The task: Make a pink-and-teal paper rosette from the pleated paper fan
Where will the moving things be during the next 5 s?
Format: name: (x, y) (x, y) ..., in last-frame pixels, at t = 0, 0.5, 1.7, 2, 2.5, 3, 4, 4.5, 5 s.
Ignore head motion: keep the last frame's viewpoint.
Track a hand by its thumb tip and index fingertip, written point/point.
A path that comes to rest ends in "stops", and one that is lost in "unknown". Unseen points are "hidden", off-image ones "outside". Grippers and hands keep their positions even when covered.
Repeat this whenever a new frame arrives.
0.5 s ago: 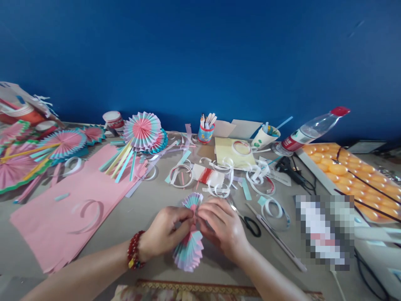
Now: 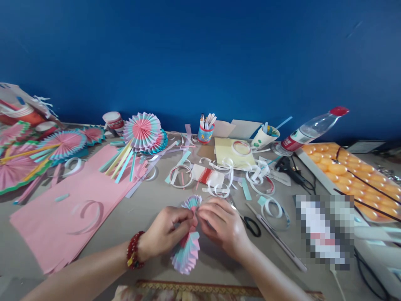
right hand: (203, 217)/(197, 219) (203, 219)/(196, 219) (202, 219)/(197, 219) (204, 218)/(196, 221) (203, 218)/(197, 220) (201, 219)/(197, 220) (202, 218)/(196, 221) (204, 219)/(198, 220) (204, 219)/(204, 225)

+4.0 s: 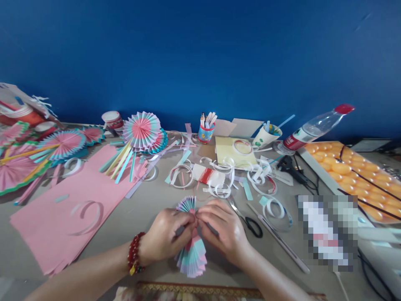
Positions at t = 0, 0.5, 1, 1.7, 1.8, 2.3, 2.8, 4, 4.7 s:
pink-and-teal pleated paper fan: (194, 233) (195, 231) (196, 231) (191, 224) (190, 223) (192, 222) stops
left hand: (191, 224)/(189, 234) (190, 223)/(189, 231) (191, 226)/(192, 231) (186, 217)/(183, 225) (187, 215)/(185, 223) (190, 211)/(189, 217) (189, 209)/(190, 209) (191, 215)/(191, 214) (191, 218)/(193, 214)
right hand: (202, 219)/(197, 223) (204, 220)/(199, 221) (205, 220)/(205, 227) (244, 188)/(243, 188) (239, 190)/(238, 193) (211, 237)/(199, 232) (225, 224)/(214, 223) (228, 217)/(225, 220) (225, 217)/(226, 221)

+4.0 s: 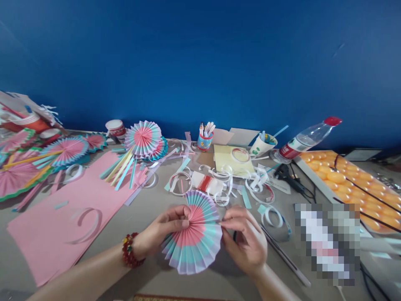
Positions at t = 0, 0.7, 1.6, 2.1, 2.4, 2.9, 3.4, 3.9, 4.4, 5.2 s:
right hand: (225, 225)/(222, 228) (223, 225)/(223, 228) (221, 226)/(218, 220) (222, 225)/(218, 226) (221, 226)/(219, 221) (216, 223)/(218, 221) (213, 226)/(215, 225) (213, 230)/(214, 239) (211, 234)/(209, 243) (223, 232)/(216, 233)

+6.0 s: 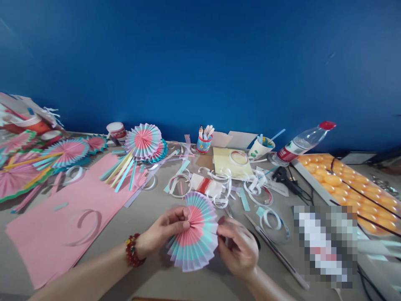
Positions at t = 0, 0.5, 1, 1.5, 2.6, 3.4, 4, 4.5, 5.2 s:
pink-and-teal pleated paper fan: (193, 230) (197, 222) (191, 208) (190, 210) (202, 210) (207, 186) (207, 184) (205, 180) (208, 179)
left hand: (190, 224)/(189, 225) (188, 224)/(190, 216) (188, 217)/(186, 205) (182, 205)/(186, 206) (195, 199)/(194, 197) (197, 184)/(195, 182) (195, 181)/(194, 181) (206, 193)/(203, 185) (191, 187)/(198, 184)
right hand: (220, 232)/(215, 236) (229, 222)/(221, 220) (204, 222)/(208, 194) (206, 216)/(206, 195) (212, 208)/(210, 191) (217, 181)/(218, 174) (216, 178)/(217, 173) (215, 174)/(214, 171) (217, 174)/(217, 168)

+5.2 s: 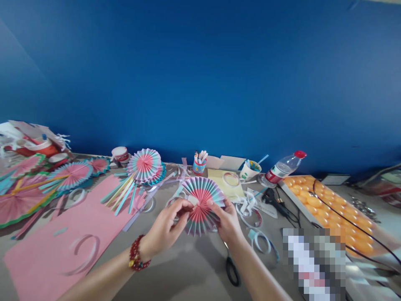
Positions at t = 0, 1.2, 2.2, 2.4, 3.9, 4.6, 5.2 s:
left hand: (187, 213)/(193, 210) (178, 203)/(181, 199) (183, 208)/(191, 206) (183, 209)/(188, 209) (190, 220)/(194, 212) (185, 214)/(190, 216) (185, 212)/(189, 217)
right hand: (209, 200)/(209, 194) (202, 206)/(205, 197) (204, 202)/(207, 196) stops

